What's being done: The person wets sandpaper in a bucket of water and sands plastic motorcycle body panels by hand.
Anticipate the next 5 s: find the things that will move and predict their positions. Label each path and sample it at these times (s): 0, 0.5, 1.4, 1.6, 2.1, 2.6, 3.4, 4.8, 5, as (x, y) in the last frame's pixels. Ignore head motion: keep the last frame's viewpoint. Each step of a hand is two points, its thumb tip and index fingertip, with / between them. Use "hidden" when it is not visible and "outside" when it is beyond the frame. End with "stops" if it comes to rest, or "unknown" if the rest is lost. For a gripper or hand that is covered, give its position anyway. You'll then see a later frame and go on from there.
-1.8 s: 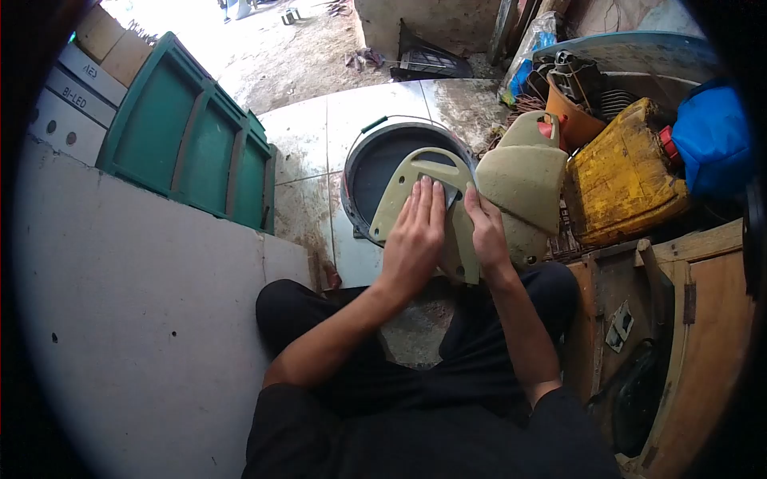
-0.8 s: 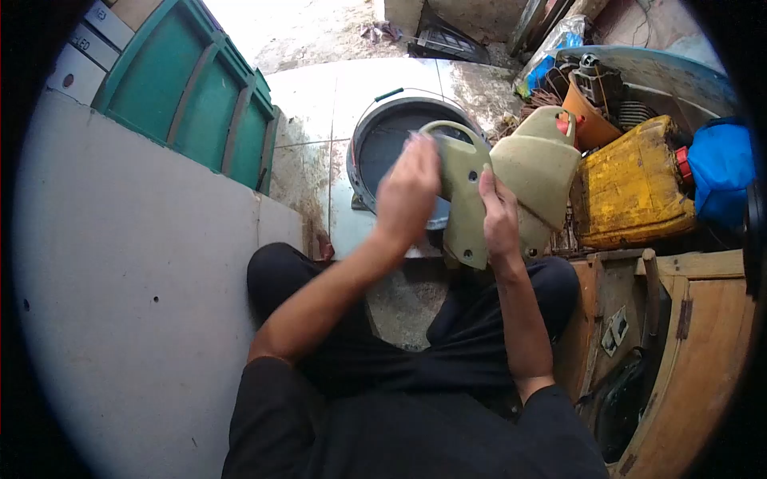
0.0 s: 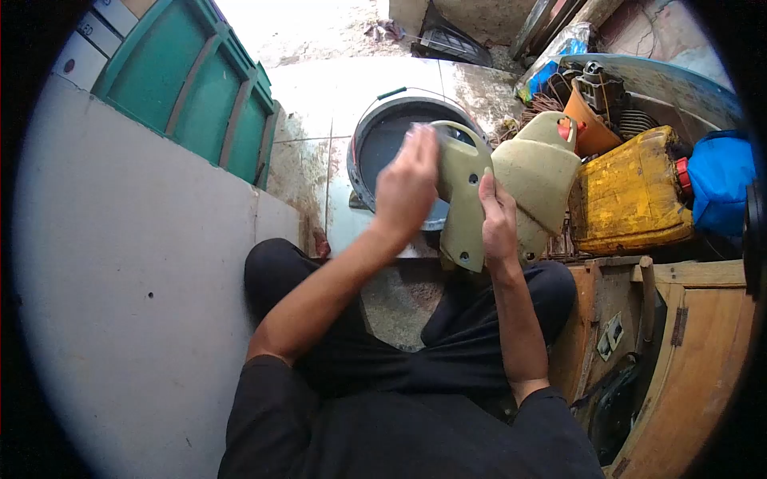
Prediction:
beige V-shaped plastic panel with slot: (457, 175) (460, 175) (461, 173) (456, 176) (465, 169) (480, 163) (470, 173) (475, 174) (467, 173)
small folded gray sandpaper: (424, 135) (421, 126) (453, 145) (446, 139) (474, 174) (433, 141) (447, 150) (456, 162) (426, 128)
left hand: (427, 165)/(429, 129) (418, 155)/(419, 118) (443, 174)/(447, 138) (438, 163)/(445, 130) (456, 188)/(478, 159) (416, 161)/(432, 126) (437, 176)/(450, 141) (446, 187)/(472, 154) (426, 164)/(431, 127)
right hand: (488, 174)/(463, 174) (492, 176)/(467, 178) (492, 170)/(466, 172) (480, 174)/(456, 174) (508, 168)/(479, 163) (520, 166)/(489, 159) (506, 170)/(477, 166) (508, 169)/(481, 165) (501, 174)/(474, 171)

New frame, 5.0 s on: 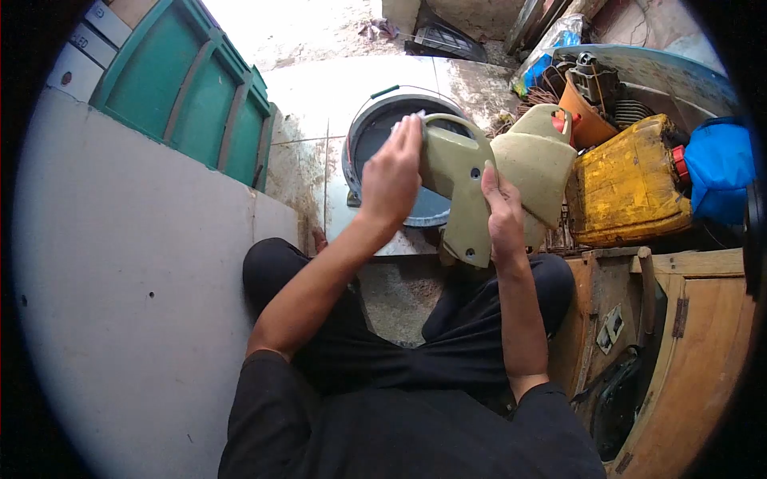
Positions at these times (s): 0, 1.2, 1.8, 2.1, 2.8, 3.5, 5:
beige V-shaped plastic panel with slot: (457, 168) (462, 166) (456, 167) (451, 168) (444, 175) (444, 179) (439, 166)
small folded gray sandpaper: (415, 125) (432, 152) (424, 140) (413, 127) (416, 130) (420, 121) (444, 132)
left hand: (416, 160)/(419, 123) (424, 175)/(435, 137) (414, 168)/(420, 124) (409, 161)/(409, 120) (404, 155)/(411, 117) (410, 161)/(416, 113) (432, 171)/(454, 129)
right hand: (490, 166)/(464, 165) (497, 163)/(473, 158) (490, 167)/(467, 163) (485, 171)/(462, 169) (459, 181)/(454, 161) (446, 192)/(452, 159) (447, 187)/(461, 172)

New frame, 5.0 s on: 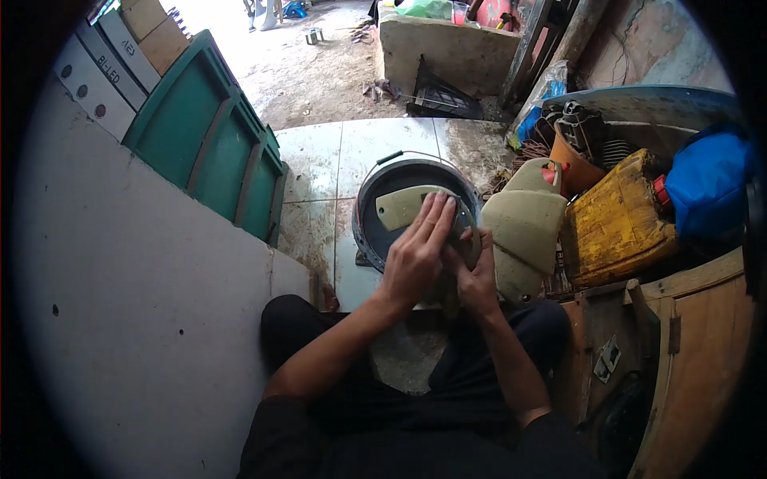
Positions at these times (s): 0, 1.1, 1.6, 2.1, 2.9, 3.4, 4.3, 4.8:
beige V-shaped plastic panel with slot: (439, 230) (447, 231) (446, 234) (446, 235) (444, 237) (444, 237) (439, 239) (441, 250)
small folded gray sandpaper: (442, 201) (439, 199) (438, 200) (427, 194) (432, 188) (439, 194) (423, 183) (426, 189)
left hand: (433, 236)/(450, 199) (434, 233)/(447, 194) (429, 233)/(441, 192) (425, 215)/(430, 186) (436, 212)/(431, 186) (438, 214)/(433, 188) (426, 204)/(419, 183) (435, 209)/(436, 184)

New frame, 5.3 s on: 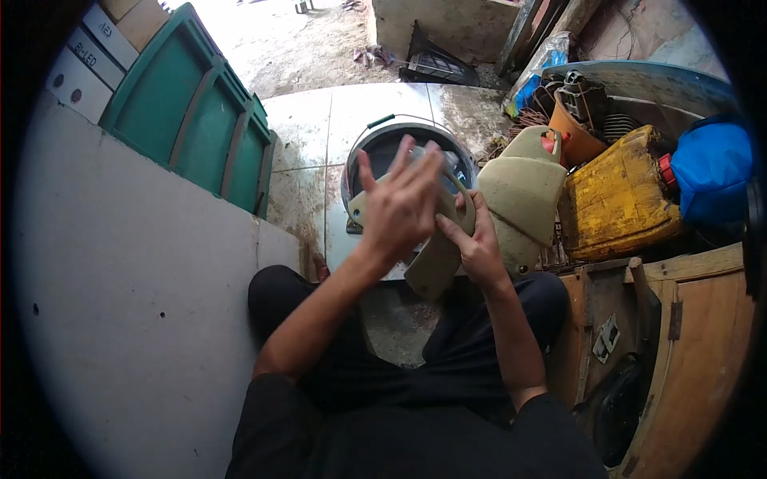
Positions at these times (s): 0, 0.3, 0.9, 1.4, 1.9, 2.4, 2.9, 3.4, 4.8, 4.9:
beige V-shaped plastic panel with slot: (436, 218) (440, 215) (442, 216) (442, 215) (442, 214) (435, 215) (432, 204) (429, 209) (450, 198) (453, 193)
small folded gray sandpaper: (430, 159) (457, 180) (429, 157) (427, 158) (422, 158) (406, 160) (398, 146) (405, 152) (445, 179) (410, 158)
left hand: (438, 188)/(441, 159) (443, 199)/(455, 171) (432, 188)/(443, 161) (426, 185)/(432, 156) (426, 181)/(433, 162) (403, 164)/(405, 166) (399, 156)/(399, 145) (409, 169)/(403, 147) (438, 198)/(443, 173) (395, 160)/(399, 148)
right hand: (439, 219)/(454, 203) (445, 216)/(458, 201) (447, 221)/(458, 199) (449, 222)/(475, 173) (443, 220)/(460, 182) (455, 213)/(434, 195) (436, 225)/(424, 214) (423, 234)/(418, 222) (446, 220)/(442, 212) (448, 224)/(443, 218)

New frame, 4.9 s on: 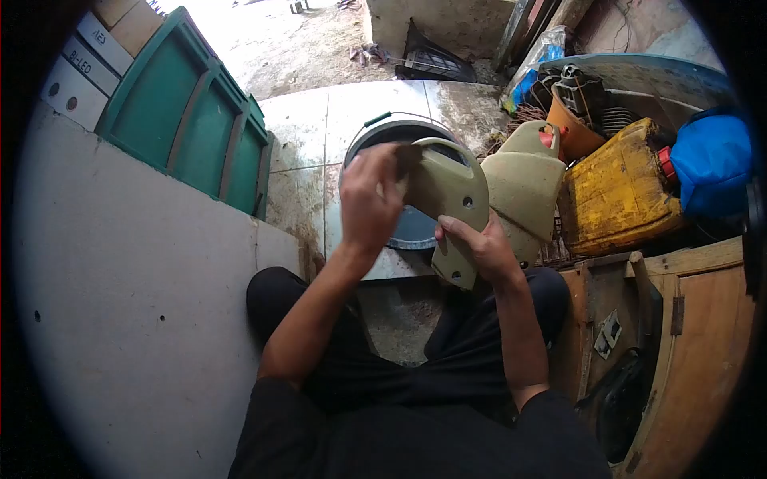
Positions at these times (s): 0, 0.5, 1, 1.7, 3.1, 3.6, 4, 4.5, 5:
small folded gray sandpaper: (405, 156) (426, 163) (444, 176) (447, 174) (445, 178) (429, 165) (446, 178) (433, 169) (443, 177)
left hand: (390, 158)/(395, 146) (425, 183)/(437, 160) (440, 194)/(447, 168) (423, 197)/(451, 165) (425, 199)/(447, 168) (421, 196)/(441, 163) (429, 210)/(451, 177) (423, 204)/(442, 168) (428, 213)/(446, 171)

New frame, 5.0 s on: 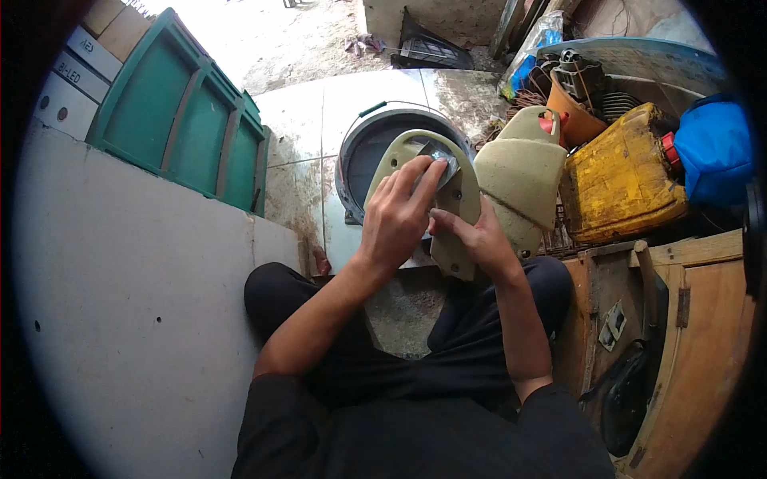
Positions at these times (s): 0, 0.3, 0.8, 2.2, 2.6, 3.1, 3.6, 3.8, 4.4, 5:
beige V-shaped plastic panel with slot: (443, 189) (440, 192) (433, 193) (455, 175) (452, 181) (446, 185) (445, 188) (441, 188) stops
small folded gray sandpaper: (437, 165) (437, 164) (428, 168) (410, 153) (428, 155) (438, 160) (439, 160) (428, 153) (454, 176) (431, 160)
left hand: (423, 203)/(440, 159) (426, 200)/(444, 162) (421, 207)/(431, 163) (394, 177)/(418, 151) (411, 182)/(428, 151) (417, 191)/(431, 155) (425, 200)/(440, 159) (423, 184)/(426, 150) (443, 197)/(455, 174) (425, 182)/(434, 157)
right hand: (439, 212)/(438, 199) (433, 215)/(431, 199) (430, 211)/(428, 193) (460, 206)/(454, 191) (449, 207)/(445, 197) (440, 210)/(438, 198) (440, 211)/(437, 199) (438, 211)/(436, 201) (444, 204)/(444, 190) (433, 218)/(430, 205)

